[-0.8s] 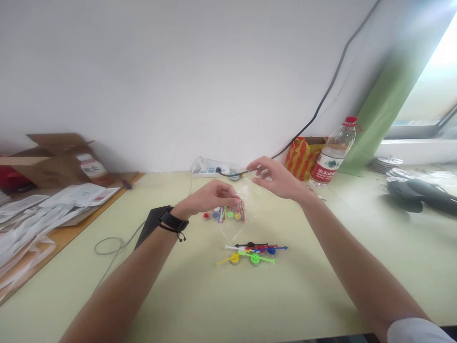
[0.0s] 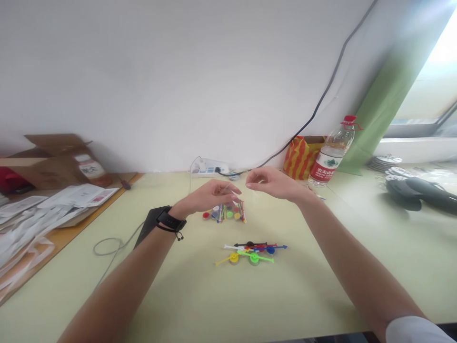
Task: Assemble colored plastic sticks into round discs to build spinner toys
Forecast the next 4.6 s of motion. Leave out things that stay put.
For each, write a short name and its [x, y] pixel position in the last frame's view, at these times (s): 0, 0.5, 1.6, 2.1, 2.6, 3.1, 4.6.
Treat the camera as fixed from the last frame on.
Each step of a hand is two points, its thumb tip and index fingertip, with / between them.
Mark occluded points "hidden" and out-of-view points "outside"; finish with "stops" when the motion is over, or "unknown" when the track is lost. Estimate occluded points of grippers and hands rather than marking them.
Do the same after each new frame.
clear plastic zip bag: [240, 201] [236, 204] [231, 195] [235, 190] [236, 190] [224, 184] [228, 195]
black plastic spinner arrow: [251, 244] [251, 244] [251, 244] [251, 244] [251, 244] [251, 244] [265, 184]
left hand: [239, 197]/[242, 196] [243, 194]/[254, 193] [231, 174]/[236, 167] [248, 204]/[246, 167] [242, 203]/[250, 172] [226, 200]/[224, 170] [225, 201]/[236, 190]
right hand: [246, 186]/[249, 189] [246, 204]/[241, 204] [246, 189]/[230, 193] [257, 159]/[233, 180] [252, 161]/[232, 185] [256, 222]/[259, 222] [272, 182]/[270, 184]

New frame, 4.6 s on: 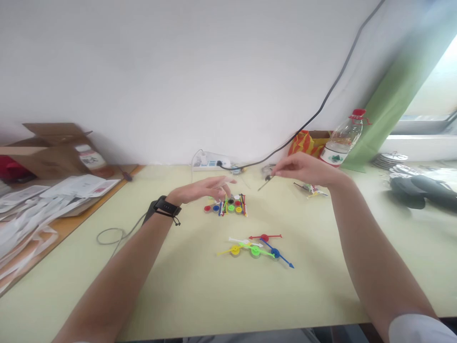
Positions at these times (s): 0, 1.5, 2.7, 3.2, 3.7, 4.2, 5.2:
clear plastic zip bag: [230, 189] [230, 195] [238, 195] [240, 197] [238, 196] [217, 174] [235, 188]
black plastic spinner arrow: [268, 178] [223, 201] [234, 203] [236, 205] [237, 206] hidden hidden
red plastic spinner arrow: [265, 237] [263, 236] [244, 188] [243, 195] [243, 199] [216, 177] [236, 188]
white plastic spinner arrow: [246, 242] [246, 242] [246, 242] [246, 242] [246, 242] [246, 242] [257, 190]
green plastic spinner arrow: [256, 251] [256, 251] [256, 251] [256, 251] [256, 251] [256, 251] [259, 204]
left hand: [227, 194]/[238, 183] [229, 193]/[242, 188] [242, 196]/[255, 195] [243, 202]/[255, 197] [232, 173]/[255, 188] [221, 171]/[226, 170] [244, 197]/[244, 190]
right hand: [275, 177]/[272, 179] [279, 241]/[273, 236] [253, 179]/[247, 182] [248, 186]/[253, 187] [258, 178]/[258, 180] [250, 219]/[250, 216] [258, 189]/[259, 186]

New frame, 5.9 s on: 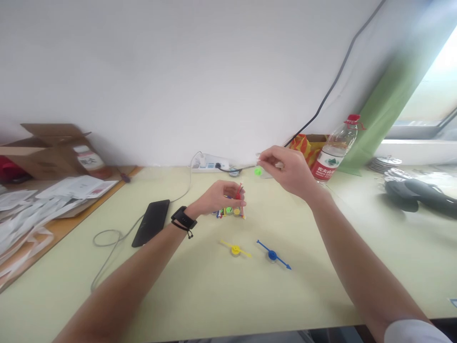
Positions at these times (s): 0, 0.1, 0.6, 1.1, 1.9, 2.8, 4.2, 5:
clear plastic zip bag: [236, 194] [237, 194] [241, 196] [242, 194] [246, 202] [246, 221] [245, 226] [247, 225]
red plastic spinner arrow: [237, 194] [238, 194] [242, 196] [241, 192] [246, 201] [246, 218] [245, 223] [245, 223]
white plastic spinner arrow: [266, 171] [265, 171] [268, 154] [262, 164] [252, 193] hidden hidden hidden
green plastic spinner arrow: [258, 171] [256, 173] [252, 203] [254, 199] [258, 214] [255, 230] hidden hidden
blue plastic spinner arrow: [272, 255] [272, 255] [272, 255] [272, 255] [272, 255] [272, 255] [260, 204] [255, 218]
left hand: [247, 206]/[244, 199] [246, 206]/[244, 199] [249, 207]/[246, 200] [248, 201]/[246, 193] [252, 219]/[253, 189] [253, 232]/[253, 217] [255, 240]/[255, 220] [253, 235]/[250, 229]
right hand: [261, 163]/[263, 167] [259, 166]/[261, 169] [276, 150]/[279, 152] [260, 162]/[260, 169] [260, 185]/[259, 190] [257, 204]/[253, 204] [262, 200]/[266, 214] [256, 205]/[252, 211]

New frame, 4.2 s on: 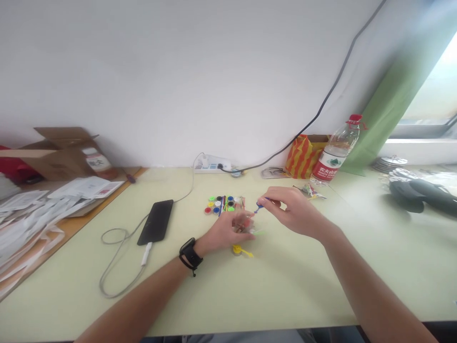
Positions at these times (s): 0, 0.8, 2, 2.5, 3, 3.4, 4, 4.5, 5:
blue plastic spinner arrow: [261, 204] [256, 217] [256, 225] [258, 225] [256, 222] [259, 223] [259, 227] [257, 221] [257, 220]
yellow plastic spinner arrow: [237, 250] [237, 250] [237, 250] [237, 250] [253, 258] [264, 263] [271, 187] [268, 196] [256, 202]
left hand: [256, 239]/[256, 219] [254, 235]/[251, 229] [255, 232]/[254, 222] [257, 241]/[255, 225] [253, 232]/[253, 217] [255, 238]/[254, 222] [257, 241]/[253, 232] [256, 235]/[250, 227] [254, 233]/[250, 225]
right hand: [262, 200]/[267, 213] [256, 204]/[253, 210] [262, 215]/[261, 222] [259, 213]/[255, 213] [248, 258]/[245, 263] [278, 261]/[268, 272] [270, 193]/[271, 182] [262, 199]/[263, 202] [260, 202]/[258, 206]

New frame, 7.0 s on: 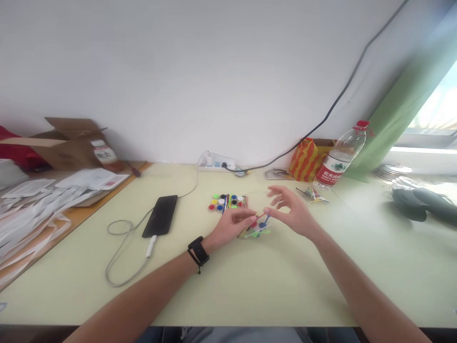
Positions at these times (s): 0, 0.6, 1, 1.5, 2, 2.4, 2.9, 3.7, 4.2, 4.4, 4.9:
clear plastic zip bag: [255, 226] [253, 237] [255, 237] [254, 235] [250, 239] [252, 232] [251, 233] [253, 238] [251, 235] [251, 233] [251, 227]
red plastic spinner arrow: [253, 225] [253, 235] [255, 236] [255, 233] [248, 239] [251, 232] [250, 233] [251, 238] [250, 235] [249, 232] [249, 227]
white plastic spinner arrow: hidden [256, 243] [258, 244] [257, 240] [252, 248] [254, 239] [254, 240] [255, 246] [253, 243] [253, 239] [253, 233]
green plastic spinner arrow: [257, 233] [255, 250] [257, 250] [257, 248] [250, 256] [253, 247] [251, 248] [253, 254] [251, 250] [252, 248] [251, 241]
blue plastic spinner arrow: [262, 225] [263, 237] [265, 238] [264, 235] [259, 244] [261, 235] [259, 237] [262, 241] [260, 238] [260, 235] [258, 230]
left hand: [258, 219]/[261, 217] [254, 211]/[255, 216] [254, 212]/[258, 216] [251, 210]/[252, 215] [246, 207]/[246, 209] [241, 204]/[243, 207] [251, 210]/[250, 212] [249, 212]/[250, 214] [248, 210]/[249, 211] [247, 208]/[247, 208] [241, 204]/[244, 206]
right hand: [266, 209]/[269, 191] [259, 218]/[260, 212] [259, 221]/[259, 209] [261, 224]/[259, 214] [266, 217]/[262, 212] [273, 207]/[264, 212] [265, 215]/[262, 206] [264, 213]/[261, 215] [259, 211]/[258, 214] [265, 210]/[262, 212] [269, 209]/[263, 208]

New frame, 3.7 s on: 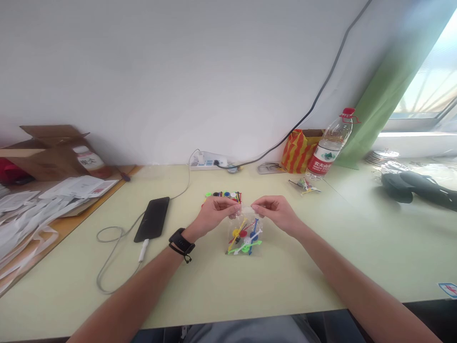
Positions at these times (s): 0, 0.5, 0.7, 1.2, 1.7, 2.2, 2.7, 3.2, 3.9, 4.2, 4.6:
clear plastic zip bag: [244, 233] [243, 231] [243, 229] [243, 223] [243, 223] [242, 220] [242, 219] [243, 226] [249, 233] [297, 219] [315, 214]
red plastic spinner arrow: [243, 233] [242, 231] [241, 228] [241, 223] [241, 223] [240, 220] [240, 218] [243, 224] [249, 230] [294, 216] hidden
white plastic spinner arrow: [247, 241] [245, 238] [245, 235] [245, 229] [245, 228] [244, 226] [245, 224] [246, 231] [251, 238] hidden hidden
green plastic spinner arrow: [246, 249] [244, 245] [245, 243] [244, 236] [244, 235] [243, 232] [243, 230] [244, 237] [250, 243] [296, 228] hidden
blue plastic spinner arrow: [253, 235] [252, 233] [252, 230] [250, 225] [250, 224] [249, 222] [250, 220] [253, 228] [259, 234] [305, 222] hidden
yellow plastic spinner arrow: [236, 233] [234, 231] [235, 228] [235, 223] [234, 222] [234, 219] [235, 217] [236, 221] [242, 228] [286, 212] hidden
left hand: [240, 208]/[242, 210] [239, 206]/[240, 207] [237, 204]/[238, 205] [232, 201]/[236, 202] [235, 205]/[235, 202] [233, 205]/[235, 201] [232, 206]/[233, 203] [240, 210]/[239, 212] [244, 215]/[244, 220] [239, 205]/[238, 214] [249, 226]/[245, 233]
right hand: [254, 208]/[252, 210] [249, 206]/[249, 209] [255, 204]/[253, 207] [259, 203]/[254, 202] [256, 204]/[254, 203] [257, 205]/[253, 199] [258, 204]/[254, 205] [252, 210]/[249, 211] [259, 218]/[263, 228] [307, 213]/[305, 217] [314, 226]/[313, 234]

